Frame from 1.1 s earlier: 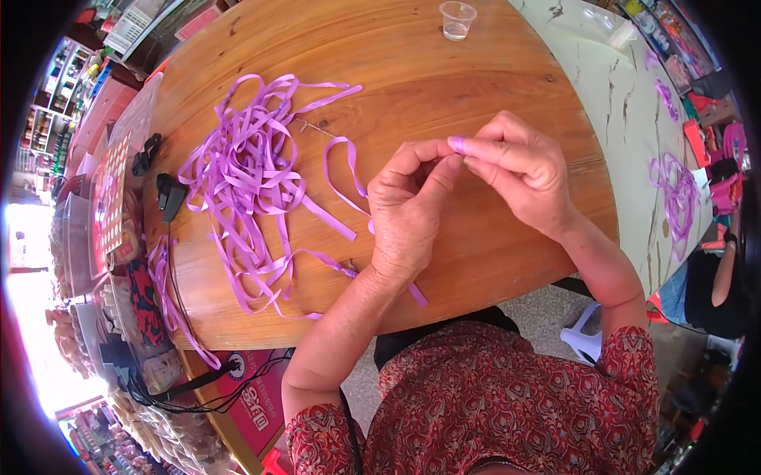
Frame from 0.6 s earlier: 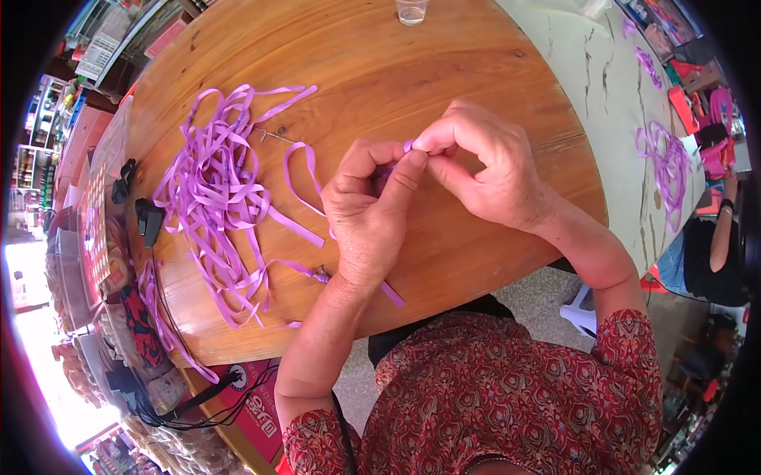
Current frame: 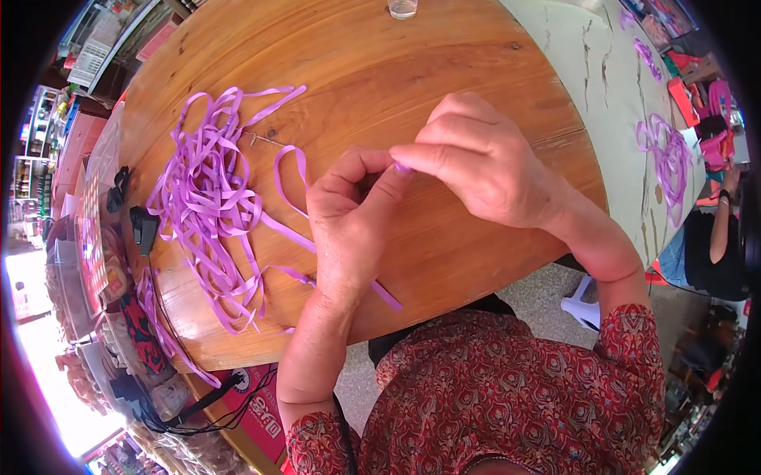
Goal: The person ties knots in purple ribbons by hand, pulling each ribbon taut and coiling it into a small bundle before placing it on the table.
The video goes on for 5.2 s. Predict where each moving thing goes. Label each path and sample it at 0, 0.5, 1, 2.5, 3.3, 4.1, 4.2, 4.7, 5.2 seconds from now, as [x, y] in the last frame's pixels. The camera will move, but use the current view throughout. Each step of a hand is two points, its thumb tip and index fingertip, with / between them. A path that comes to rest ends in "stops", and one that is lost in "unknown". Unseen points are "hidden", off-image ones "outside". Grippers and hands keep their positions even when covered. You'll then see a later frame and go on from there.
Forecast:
purple ribbon: [402, 167] [410, 166] [402, 160] [409, 158] [419, 160] [423, 173] [417, 172] [404, 163] [395, 157]
left hand: [400, 166]/[406, 164] [414, 167]/[411, 164] [404, 161]/[399, 159] [395, 162]/[402, 147] [418, 177]/[418, 159] [415, 177]/[416, 181] [408, 177]/[409, 181] [383, 171]/[389, 177] [362, 165]/[378, 173]
right hand: [427, 174]/[405, 152] [433, 162]/[417, 130] [427, 156]/[424, 149] [430, 141]/[419, 136] [442, 148]/[441, 143] [442, 182]/[433, 160] [443, 177]/[441, 158] [436, 163]/[427, 132] [437, 167]/[421, 122]

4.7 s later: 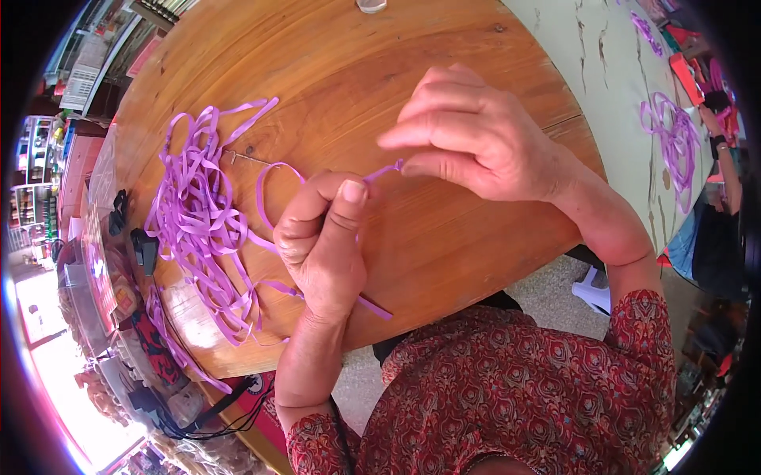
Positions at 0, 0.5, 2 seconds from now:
purple ribbon: [378, 173] [365, 170] [366, 198]
left hand: [355, 185]/[363, 190] [331, 182]/[350, 188] [399, 190]/[401, 179]
right hand: [413, 170]/[398, 139] [413, 176]/[386, 132] [423, 158]/[421, 161]

